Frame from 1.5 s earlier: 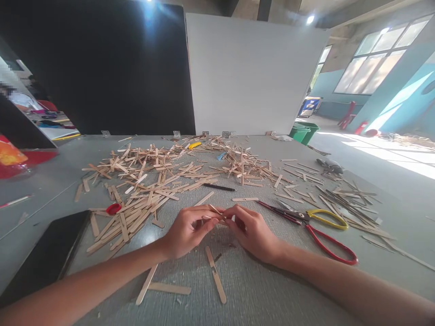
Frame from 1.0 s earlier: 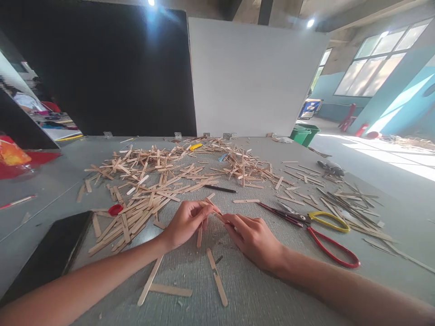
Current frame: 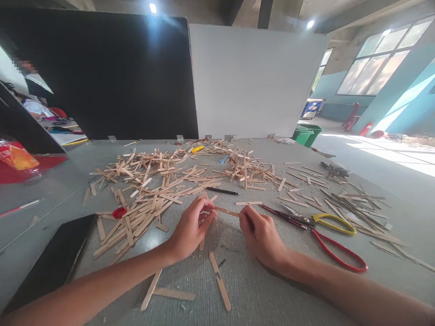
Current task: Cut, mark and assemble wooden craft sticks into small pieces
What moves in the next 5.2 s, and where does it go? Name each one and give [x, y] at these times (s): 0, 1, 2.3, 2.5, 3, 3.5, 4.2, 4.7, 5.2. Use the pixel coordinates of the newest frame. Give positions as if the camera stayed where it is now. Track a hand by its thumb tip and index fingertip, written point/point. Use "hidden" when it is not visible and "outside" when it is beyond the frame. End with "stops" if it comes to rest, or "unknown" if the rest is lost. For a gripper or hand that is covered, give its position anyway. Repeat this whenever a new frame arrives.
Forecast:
wooden craft stick: [207, 200] [212, 205] [216, 207] [217, 208] [220, 216] [222, 219] [223, 224] [215, 205] [209, 207]
wooden craft stick: [228, 212] [224, 214] [226, 213] [226, 214] [227, 220] [228, 223] [227, 228] [223, 208] [216, 209]
notched wooden craft stick: [220, 281] [220, 281] [220, 281] [220, 281] [220, 281] [220, 281] [220, 281] [221, 280] [220, 249]
left hand: [216, 212]/[214, 212] [213, 214]/[217, 199] [215, 213]/[219, 199] [217, 217]/[221, 203] [221, 224]/[224, 208] [223, 226]/[226, 214] [227, 234]/[230, 227] [216, 209]/[218, 206] [209, 207]/[214, 208]
right hand: [241, 217]/[244, 227] [240, 221]/[240, 230] [237, 215]/[234, 223] [237, 214]/[235, 224] [237, 220]/[234, 230] [235, 223]/[233, 232] [233, 231]/[229, 240] [229, 313]/[222, 289] [228, 253]/[227, 259]

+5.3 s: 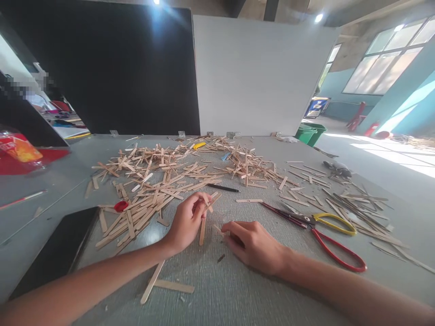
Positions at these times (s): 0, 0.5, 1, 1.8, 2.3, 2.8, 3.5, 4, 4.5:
wooden craft stick: [207, 204] [208, 203] [210, 208] [212, 221] [215, 221] [217, 212] [216, 212] [221, 214] [220, 214]
wooden craft stick: [213, 201] [215, 211] [219, 215] [222, 226] [227, 216] [227, 208] [227, 208] [226, 210] [228, 215]
notched wooden craft stick: [222, 232] [232, 202] [229, 209] [229, 219] [230, 205] [233, 200] [233, 200] [225, 221] [222, 226]
left hand: [206, 202]/[211, 202] [208, 204]/[212, 210] [207, 205]/[216, 207] [214, 211]/[218, 209] [221, 219]/[223, 215] [220, 217]/[223, 212] [220, 215]/[221, 215] [218, 218]/[216, 204] [217, 220]/[216, 201]
right hand: [227, 237]/[220, 237] [241, 210]/[234, 204] [234, 220]/[233, 218] [232, 222]/[230, 225] [238, 212]/[235, 210] [240, 208]/[237, 209] [239, 211]/[235, 208] [229, 230]/[223, 222] [228, 225]/[223, 220]

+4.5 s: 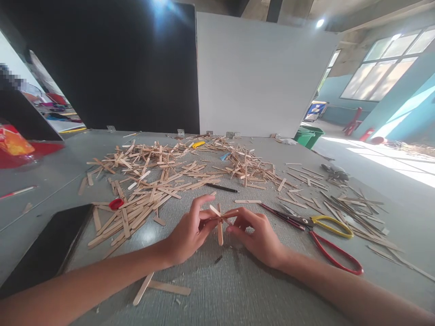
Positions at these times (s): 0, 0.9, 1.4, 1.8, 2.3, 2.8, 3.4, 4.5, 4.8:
wooden craft stick: [219, 215] [219, 213] [222, 218] [224, 222] [224, 220] [221, 212] [225, 223] [221, 226] [221, 229]
wooden craft stick: [227, 216] [228, 209] [227, 215] [227, 218] [219, 215] [223, 217] [221, 222] [216, 219] [216, 222]
notched wooden craft stick: [220, 226] [225, 202] [220, 210] [221, 213] [222, 211] [224, 210] [224, 214] [223, 229] [227, 225]
left hand: [216, 220]/[215, 201] [214, 211]/[222, 205] [218, 218]/[221, 216] [219, 222]/[222, 219] [221, 218]/[219, 214] [221, 217]/[221, 226] [218, 222]/[218, 232] [230, 226]/[223, 222] [231, 229]/[226, 225]
right hand: [227, 226]/[222, 220] [240, 213]/[234, 211] [235, 211]/[233, 214] [235, 213]/[234, 218] [232, 213]/[230, 218] [231, 226]/[222, 222] [232, 233]/[223, 237] [229, 223]/[227, 228] [233, 225]/[227, 232]

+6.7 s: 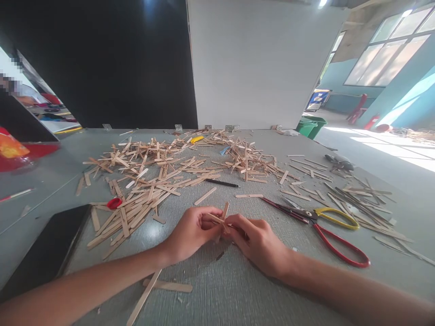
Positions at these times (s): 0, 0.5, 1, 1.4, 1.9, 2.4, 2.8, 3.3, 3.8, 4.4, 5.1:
wooden craft stick: [217, 219] [223, 212] [223, 211] [221, 212] [221, 212] [220, 213] [219, 212] [219, 211] [220, 212] [223, 218] [223, 216]
notched wooden craft stick: [226, 226] [228, 219] [229, 215] [229, 217] [230, 213] [232, 218] [234, 214] [232, 213] [232, 212] [229, 226] [228, 223]
left hand: [232, 229]/[230, 220] [229, 218]/[226, 204] [226, 215]/[225, 204] [226, 215]/[225, 204] [229, 216]/[226, 206] [228, 218]/[224, 200] [227, 216]/[223, 202] [227, 213]/[222, 199] [229, 219]/[226, 206] [231, 225]/[227, 206] [230, 223]/[228, 202]
right hand: [228, 230]/[224, 230] [232, 218]/[230, 224] [233, 219]/[232, 226] [232, 218]/[234, 226] [234, 217]/[231, 221] [230, 224]/[227, 234] [232, 219]/[224, 227] [233, 220]/[226, 228] [234, 219]/[227, 224] [233, 225]/[234, 235] [233, 222]/[228, 229]

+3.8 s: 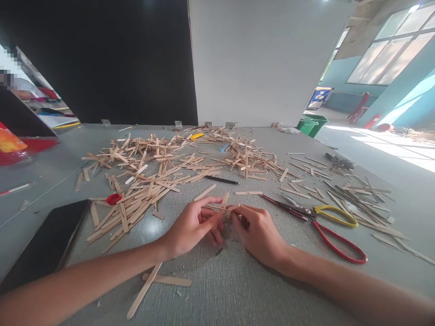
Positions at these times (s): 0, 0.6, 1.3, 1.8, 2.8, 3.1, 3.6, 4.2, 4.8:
notched wooden craft stick: [231, 208] [228, 222] [227, 219] [234, 212] [229, 215] [231, 212] [231, 211] [227, 210] [232, 217]
left hand: [229, 215]/[225, 202] [230, 221]/[227, 202] [230, 219]/[227, 199] [229, 217]/[229, 204] [229, 217]/[222, 202] [225, 209]/[215, 204] [224, 207]/[219, 208] [225, 210]/[223, 212] [226, 213]/[226, 226]
right hand: [233, 215]/[226, 221] [232, 221]/[233, 232] [233, 219]/[227, 226] [229, 217]/[231, 214] [232, 213]/[230, 217] [236, 210]/[230, 214] [235, 210]/[231, 213] [235, 209]/[231, 213] [235, 214]/[233, 218]

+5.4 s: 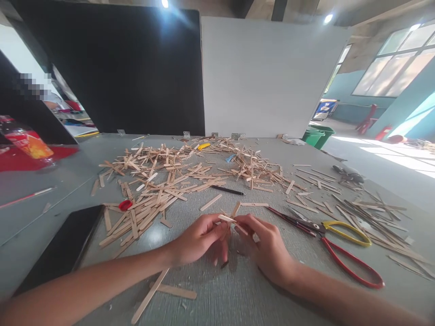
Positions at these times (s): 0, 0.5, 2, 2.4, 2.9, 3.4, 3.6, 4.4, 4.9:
wooden craft stick: [234, 213] [236, 213] [233, 216] [232, 218] [229, 219] [233, 222] [234, 222] [228, 224] [230, 224]
wooden craft stick: [228, 219] [234, 221] [236, 229] [231, 229] [225, 227] [228, 228] [227, 231] [221, 230] [222, 226]
left hand: [233, 224]/[235, 236] [231, 222]/[232, 236] [233, 227]/[228, 214] [235, 234]/[237, 220] [234, 231]/[229, 227] [237, 232]/[235, 229] [238, 237]/[233, 235] [236, 237]/[236, 210] [236, 235]/[235, 212]
right hand: [238, 226]/[233, 228] [239, 229]/[233, 233] [240, 233]/[236, 234] [237, 234]/[230, 234] [238, 233]/[233, 236] [240, 234]/[235, 234] [239, 237]/[232, 236] [236, 235]/[229, 237] [240, 234]/[232, 236]

